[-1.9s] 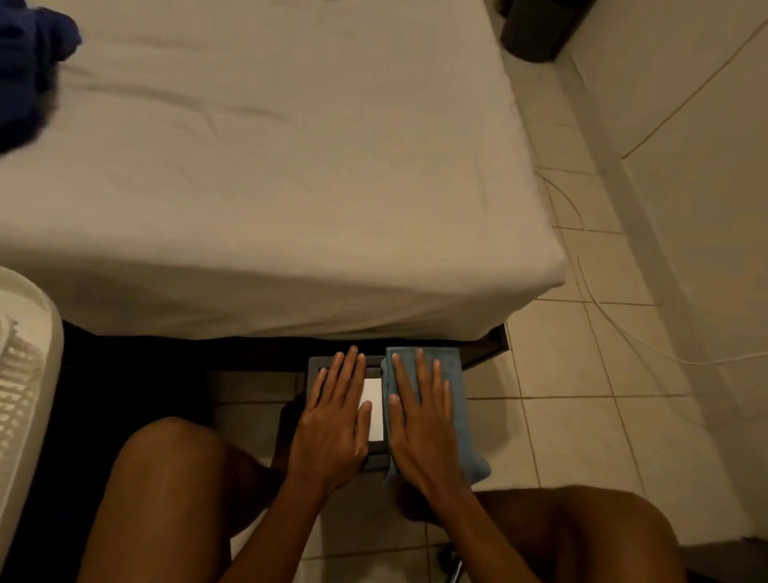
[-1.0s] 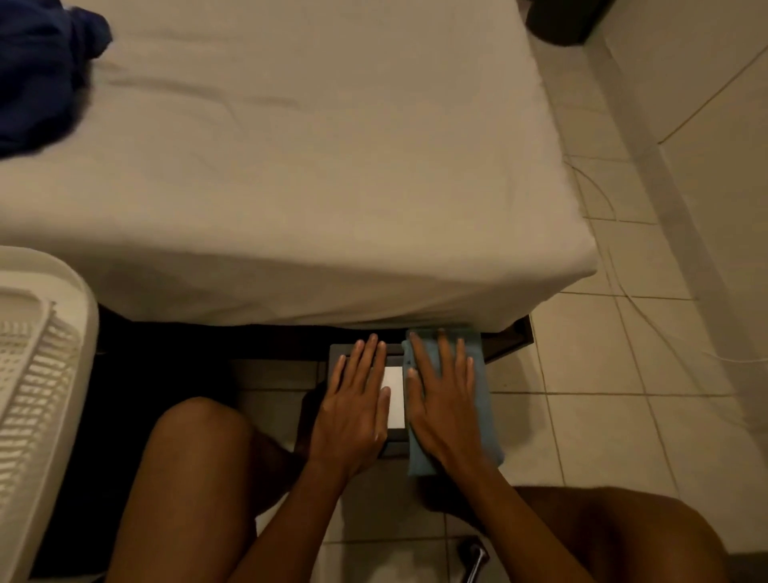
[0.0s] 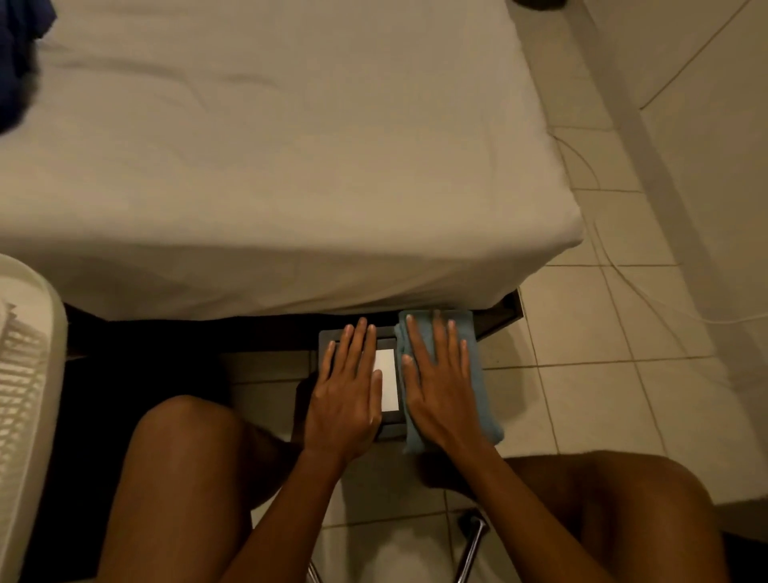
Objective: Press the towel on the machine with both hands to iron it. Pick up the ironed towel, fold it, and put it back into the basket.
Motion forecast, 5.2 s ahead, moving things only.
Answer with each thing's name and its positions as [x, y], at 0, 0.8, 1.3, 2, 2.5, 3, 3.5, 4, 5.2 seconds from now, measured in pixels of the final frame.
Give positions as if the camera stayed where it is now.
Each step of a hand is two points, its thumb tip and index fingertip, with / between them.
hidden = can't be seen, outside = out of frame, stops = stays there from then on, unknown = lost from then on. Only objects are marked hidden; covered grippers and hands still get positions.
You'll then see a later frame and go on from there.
folded teal-blue towel: [445, 380] [447, 374] [450, 393] [454, 401] [455, 404] [457, 405] [492, 430] outside hidden
left hand: [375, 372]/[367, 330] [376, 371]/[369, 329] [376, 370]/[368, 329] [388, 352]/[387, 348] [397, 342]/[396, 350] [409, 346]/[399, 353] [450, 340]/[459, 332] [641, 379]/[672, 378] unknown
right hand: [411, 356]/[418, 318] [414, 348]/[423, 308] [405, 375]/[417, 340] [414, 325]/[404, 305] [409, 327]/[401, 322] [439, 335]/[436, 330] [489, 338]/[483, 320] [653, 368]/[648, 322] unknown

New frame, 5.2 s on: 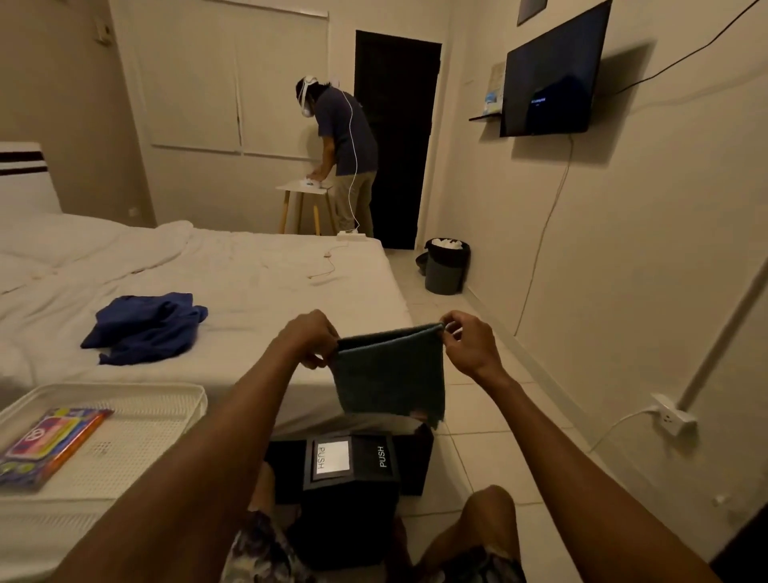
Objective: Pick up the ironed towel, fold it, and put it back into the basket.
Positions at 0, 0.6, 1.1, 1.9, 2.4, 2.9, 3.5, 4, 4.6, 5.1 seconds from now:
folded teal-blue towel: [391, 373] [307, 333] [181, 339] [113, 464] [138, 477] [143, 473] [112, 460] stops
left hand: [329, 353]/[338, 353] [255, 302]/[250, 302] [112, 292]/[108, 295] [65, 405]/[66, 401] [112, 403]/[104, 402] [118, 446]/[104, 460] [243, 376]/[227, 358] [321, 404]/[305, 390] [331, 429]/[317, 418] [345, 446]/[334, 436]
right hand: [438, 331]/[439, 325] [355, 288]/[358, 278] [226, 289]/[231, 285] [159, 392]/[165, 398] [183, 401]/[189, 391] [162, 418]/[176, 418] [292, 367]/[310, 352] [364, 398]/[379, 381] [367, 432]/[380, 419] [358, 438]/[373, 423]

